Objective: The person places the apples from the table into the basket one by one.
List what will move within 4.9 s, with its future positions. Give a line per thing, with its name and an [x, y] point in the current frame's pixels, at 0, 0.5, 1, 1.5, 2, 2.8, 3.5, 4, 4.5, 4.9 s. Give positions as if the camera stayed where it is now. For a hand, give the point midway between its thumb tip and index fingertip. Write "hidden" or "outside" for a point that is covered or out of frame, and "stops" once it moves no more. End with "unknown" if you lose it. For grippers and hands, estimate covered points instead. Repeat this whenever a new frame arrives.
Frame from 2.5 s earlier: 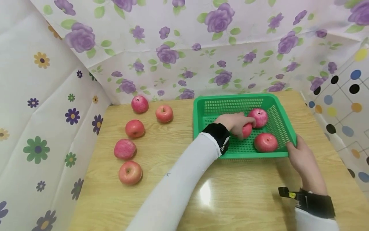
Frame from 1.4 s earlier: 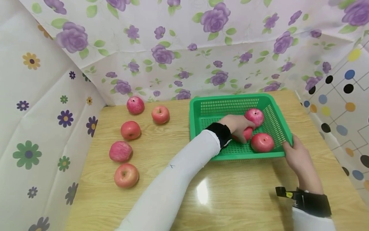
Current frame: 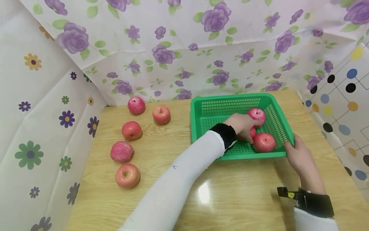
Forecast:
left hand: [253, 134] [252, 131] [251, 125] [242, 127] [231, 127] [159, 137] [134, 165] [136, 171] stops

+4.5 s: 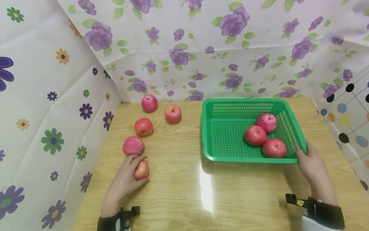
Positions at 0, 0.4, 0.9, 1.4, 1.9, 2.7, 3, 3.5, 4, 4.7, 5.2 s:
red-yellow apple: [138, 169] [139, 169] [140, 169] [143, 168] [148, 164] [170, 149] [188, 143] [210, 141] [218, 138] [234, 134] [239, 134]
left hand: [146, 166] [146, 166] [147, 166] [151, 164] [156, 161] [178, 148] [196, 145] [216, 143] [222, 141] [235, 139] [242, 137]

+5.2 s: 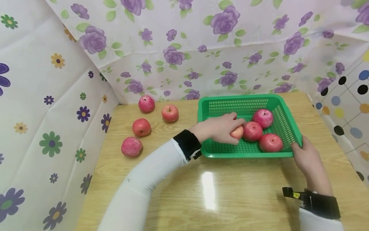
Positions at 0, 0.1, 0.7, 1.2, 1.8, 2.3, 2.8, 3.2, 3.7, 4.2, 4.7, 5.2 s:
red-yellow apple: [234, 131] [235, 131] [237, 137] [234, 140] [237, 142] stops
left hand: [237, 133] [238, 133] [241, 136] [238, 141] [241, 144] [245, 145] [245, 146] [246, 145] [246, 145] [243, 139] [237, 136] [210, 123]

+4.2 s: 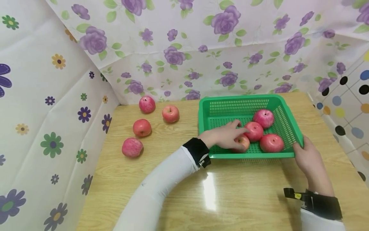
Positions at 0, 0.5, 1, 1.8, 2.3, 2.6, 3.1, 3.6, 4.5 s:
left hand: [244, 139] [238, 136] [211, 123] [176, 111] [173, 108] [175, 108] [175, 113] stops

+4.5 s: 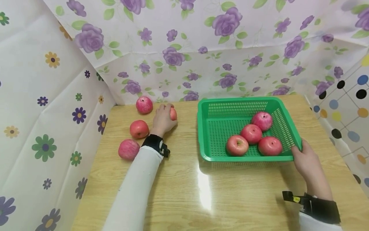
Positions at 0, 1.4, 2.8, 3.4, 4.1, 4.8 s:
orange-red apple with stem: [169, 114] [175, 106] [225, 104] [235, 112] [239, 116] [239, 119]
left hand: [173, 114] [180, 102] [227, 104] [238, 114] [242, 116] [242, 117]

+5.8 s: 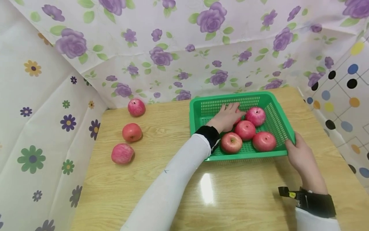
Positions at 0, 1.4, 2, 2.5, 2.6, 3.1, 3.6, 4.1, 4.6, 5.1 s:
left hand: [237, 116] [232, 112] [229, 105] [218, 108] [215, 110] [187, 121] [138, 134] [114, 138] [125, 147] [130, 153]

